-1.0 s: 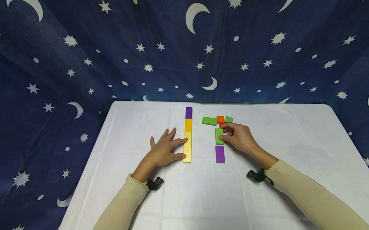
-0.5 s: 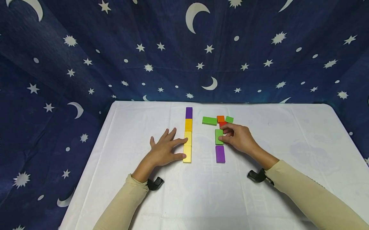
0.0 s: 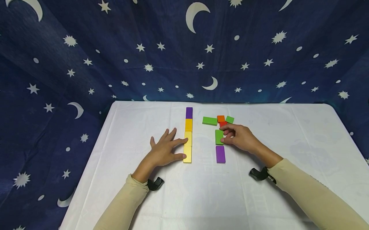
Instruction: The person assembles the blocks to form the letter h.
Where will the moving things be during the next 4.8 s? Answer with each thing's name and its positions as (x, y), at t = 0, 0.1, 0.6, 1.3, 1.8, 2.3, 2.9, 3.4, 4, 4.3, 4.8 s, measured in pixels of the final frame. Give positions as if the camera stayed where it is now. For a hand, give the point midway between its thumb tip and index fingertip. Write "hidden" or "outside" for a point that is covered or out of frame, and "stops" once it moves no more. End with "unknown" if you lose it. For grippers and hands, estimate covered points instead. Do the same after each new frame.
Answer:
right hand: (222, 136) (222, 136) (221, 138) (220, 141) (221, 146) stops

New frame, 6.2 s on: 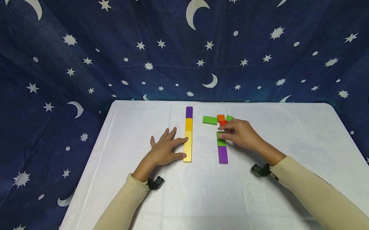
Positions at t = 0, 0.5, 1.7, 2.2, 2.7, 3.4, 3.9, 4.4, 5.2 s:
long green block: (210, 120) (210, 120) (209, 120) (202, 119) stops
right hand: (221, 134) (212, 118) (208, 119) (201, 117) (200, 117) (202, 115) (204, 117) stops

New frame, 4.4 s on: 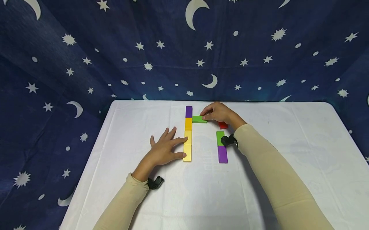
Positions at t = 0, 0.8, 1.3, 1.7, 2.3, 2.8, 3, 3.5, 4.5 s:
right hand: (203, 117) (205, 119) (205, 119) (205, 119) (204, 119) (205, 116) (209, 112) (222, 116) (222, 118)

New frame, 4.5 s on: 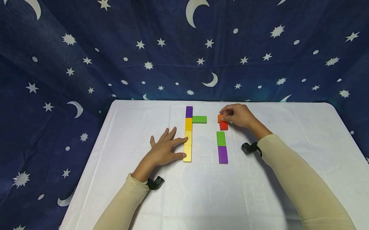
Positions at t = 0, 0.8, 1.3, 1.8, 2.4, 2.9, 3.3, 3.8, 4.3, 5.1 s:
orange square block: (221, 118) (214, 120) (212, 122) stops
right hand: (223, 117) (217, 117) (216, 119) (217, 119) (216, 119) (215, 119) (216, 119) (216, 119) (216, 119) (219, 116)

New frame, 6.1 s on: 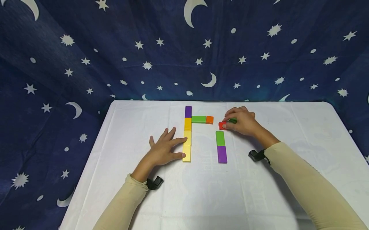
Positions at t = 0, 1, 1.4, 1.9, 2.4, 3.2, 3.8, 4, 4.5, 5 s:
red square block: (223, 126) (219, 122) stops
right hand: (226, 124) (221, 119) (220, 120) (220, 120) (223, 120) (223, 120) (222, 119) (222, 119) (223, 118) (234, 113)

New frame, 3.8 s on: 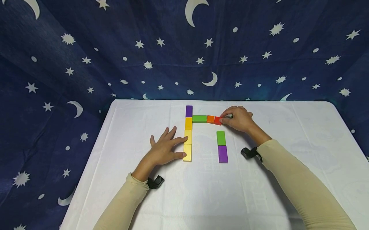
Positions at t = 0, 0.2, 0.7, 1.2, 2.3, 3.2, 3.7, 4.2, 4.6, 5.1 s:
green square block: (232, 117) (232, 117) (232, 117) (232, 117) (235, 120) (224, 124) (221, 126) stops
right hand: (223, 119) (223, 118) (224, 117) (235, 112) (238, 119) (228, 122) (225, 125) stops

